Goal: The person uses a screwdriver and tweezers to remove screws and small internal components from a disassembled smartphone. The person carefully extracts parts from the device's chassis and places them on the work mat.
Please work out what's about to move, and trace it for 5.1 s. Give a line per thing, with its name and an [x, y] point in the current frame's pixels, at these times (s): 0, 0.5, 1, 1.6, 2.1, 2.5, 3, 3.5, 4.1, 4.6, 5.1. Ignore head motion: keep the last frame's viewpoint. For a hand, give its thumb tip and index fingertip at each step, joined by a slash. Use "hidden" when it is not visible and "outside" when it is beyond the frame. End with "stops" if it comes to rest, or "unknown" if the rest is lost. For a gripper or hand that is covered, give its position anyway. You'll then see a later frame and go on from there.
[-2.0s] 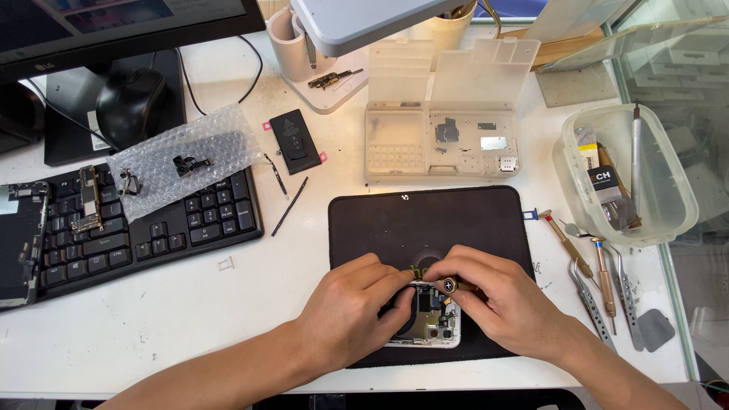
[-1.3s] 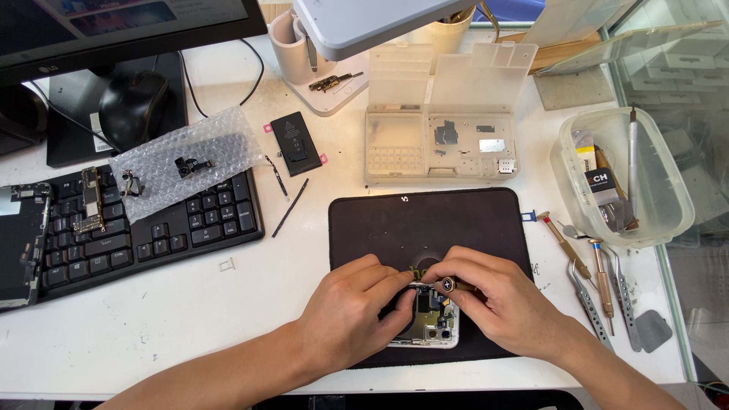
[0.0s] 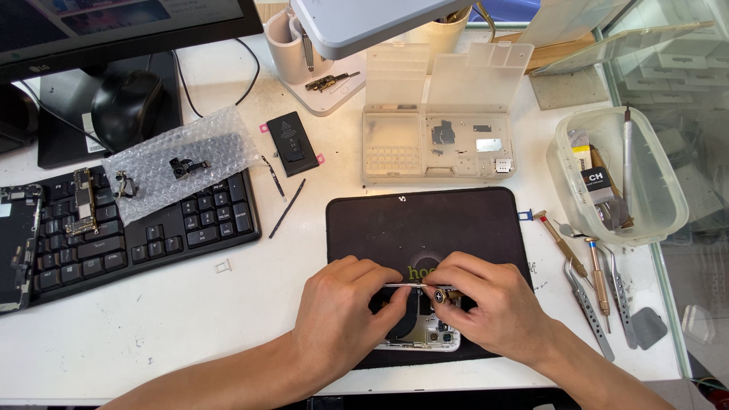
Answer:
brass precision screwdriver: [450, 297] [452, 295] [456, 293] [459, 288] [453, 284] [493, 280] [490, 292] [487, 294] [472, 310] [485, 277] [487, 271]
left hand: [405, 295]/[397, 283] [409, 298]/[402, 292] [413, 301]/[403, 294] [412, 297]/[402, 290] [410, 296]/[401, 291] [413, 301]/[403, 292] [414, 302]/[404, 293] [411, 299]/[403, 290] [409, 297]/[400, 292] [417, 359]/[420, 266] [425, 357]/[420, 271]
right hand: [431, 302]/[430, 283] [431, 299]/[424, 278] [437, 304]/[420, 292] [438, 297]/[423, 291] [436, 297]/[424, 291] [463, 291]/[446, 274] [461, 304]/[448, 293] [459, 303]/[446, 289] [443, 302]/[450, 291] [455, 282]/[450, 273] [454, 280]/[450, 277]

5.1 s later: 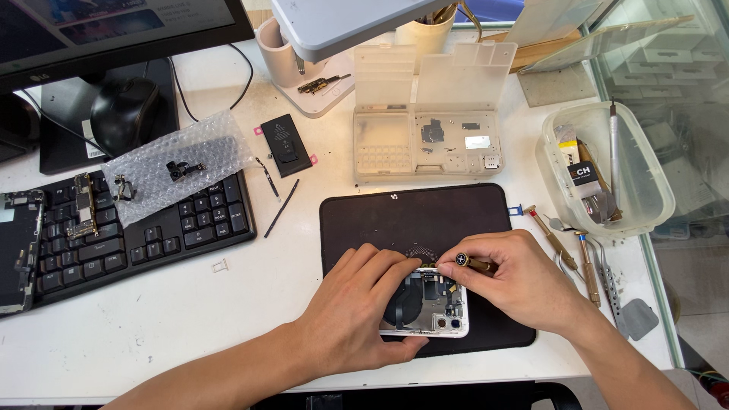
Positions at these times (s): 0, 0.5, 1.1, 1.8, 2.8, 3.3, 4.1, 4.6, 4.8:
brass precision screwdriver: [477, 263] [476, 266] [476, 260] [483, 263] [452, 291] [448, 295] [464, 272] [462, 276] [459, 277]
left hand: [418, 347]/[412, 264] [416, 340]/[411, 261] [416, 342]/[410, 263] [410, 345]/[411, 265] [404, 347]/[398, 273] [400, 348]/[399, 272] [375, 308]/[388, 271] [395, 322]/[412, 279] [401, 331]/[417, 281]
right hand: [445, 272]/[442, 269] [443, 271]/[441, 264] [449, 267]/[445, 255] [460, 268]/[455, 253] [441, 290]/[434, 275] [437, 287]/[440, 277] [457, 276]/[452, 256] [459, 281]/[449, 261] [457, 283]/[445, 264]

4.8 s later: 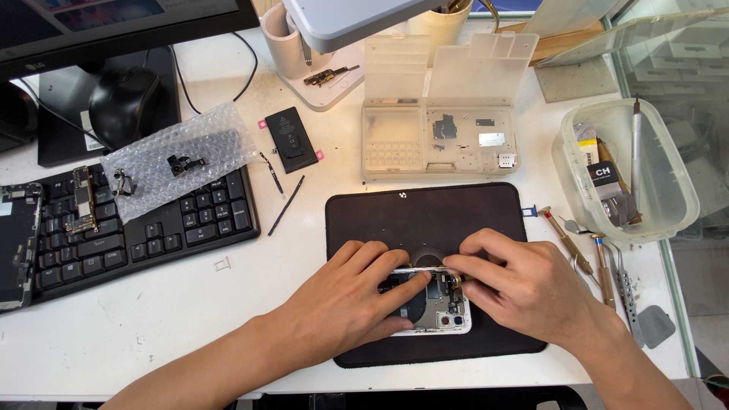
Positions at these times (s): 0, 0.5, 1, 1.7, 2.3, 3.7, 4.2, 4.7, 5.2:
brass precision screwdriver: [467, 277] [475, 266] [477, 263] [476, 262] [478, 259] [456, 275] stops
left hand: [406, 332]/[423, 280] [407, 363]/[419, 279] [411, 354]/[420, 283] [411, 354]/[420, 283] [407, 354]/[409, 278] [406, 354]/[408, 278] [408, 352]/[402, 278] [412, 352]/[408, 271] [413, 345]/[407, 279]
right hand: [464, 283]/[453, 263] [476, 271]/[469, 250] [478, 269]/[470, 247] [478, 265]/[470, 245] [479, 262]/[472, 245] [441, 281]/[433, 266] stops

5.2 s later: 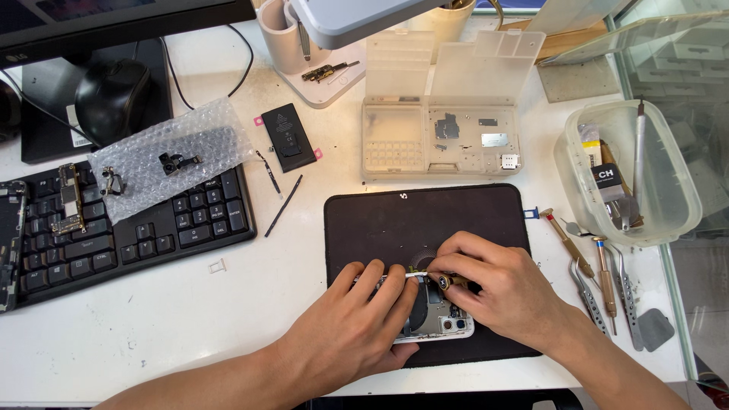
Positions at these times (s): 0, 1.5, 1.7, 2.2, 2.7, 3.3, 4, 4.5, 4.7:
brass precision screwdriver: [456, 281] [480, 284] [483, 285] [484, 288] [476, 280] [477, 277] [473, 274] [469, 270] [470, 269]
left hand: [413, 353]/[407, 285] [407, 351]/[412, 288] [406, 335]/[413, 290] [403, 327]/[416, 295] [408, 341]/[413, 288] [406, 343]/[410, 287] [408, 345]/[411, 286] [405, 348]/[408, 284] [399, 338]/[406, 280]
right hand: [443, 284]/[436, 272] [452, 293]/[441, 277] [455, 293]/[437, 282] [458, 296]/[435, 288] [452, 288]/[431, 286] [451, 283]/[429, 281] [448, 281]/[427, 281] [447, 279]/[428, 278] [447, 278]/[428, 271]

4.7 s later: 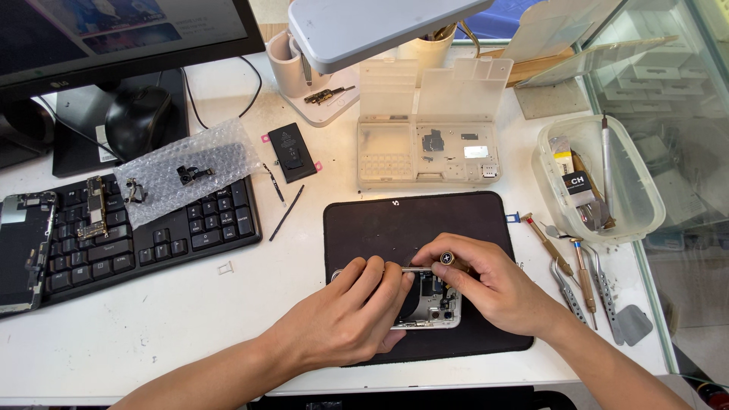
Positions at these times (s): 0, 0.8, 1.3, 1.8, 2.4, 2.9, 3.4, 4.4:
white smartphone chassis: [399, 298] [398, 298] [383, 299] [388, 311] [384, 313] [383, 315] [382, 314] [385, 301]
brass precision screwdriver: [457, 262] [464, 264] [450, 281] [451, 294] [447, 295] [445, 289] [441, 286] [465, 255]
left hand: [394, 327]/[399, 271] [392, 307]/[411, 272] [384, 313]/[399, 270] [402, 295]/[392, 280] [400, 298]/[387, 282] [401, 298]/[386, 285] [398, 296]/[384, 286] [403, 297]/[387, 269]
right hand: [437, 271]/[420, 265] [440, 275]/[435, 267] [421, 282]/[419, 269] [427, 290]/[419, 276] [434, 299]/[415, 280] [428, 295]/[411, 290] [426, 289]/[411, 288] [445, 257]/[441, 243]

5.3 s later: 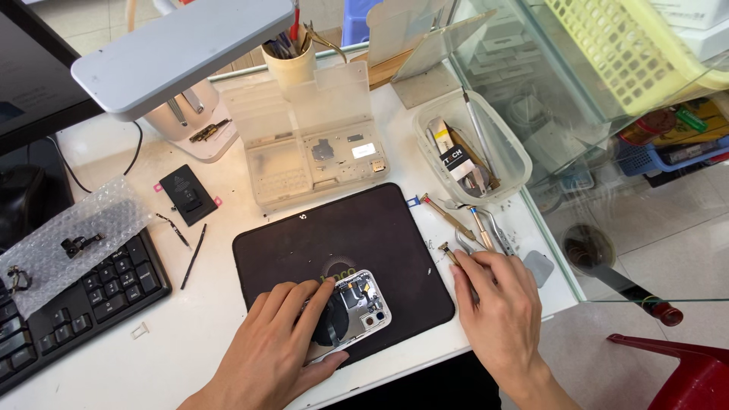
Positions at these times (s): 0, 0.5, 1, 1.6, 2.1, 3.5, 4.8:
white smartphone chassis: [338, 314] [339, 318] [328, 321] [322, 320] [320, 321] [318, 330] [323, 328]
curved metal tweezers: [499, 235] [522, 257] [512, 306] [372, 326] [359, 329] [374, 322] [409, 322]
left hand: [345, 360]/[328, 280] [334, 367]/[308, 290] [326, 365]/[300, 294] [324, 365]/[299, 296] [322, 366]/[298, 297] [305, 340]/[306, 323] [318, 365]/[326, 326]
right hand: [454, 272]/[459, 251] [506, 245]/[511, 232] [492, 284]/[491, 271] [399, 335]/[373, 320] [388, 344]/[359, 324] [392, 331]/[373, 306] [426, 327]/[406, 307]

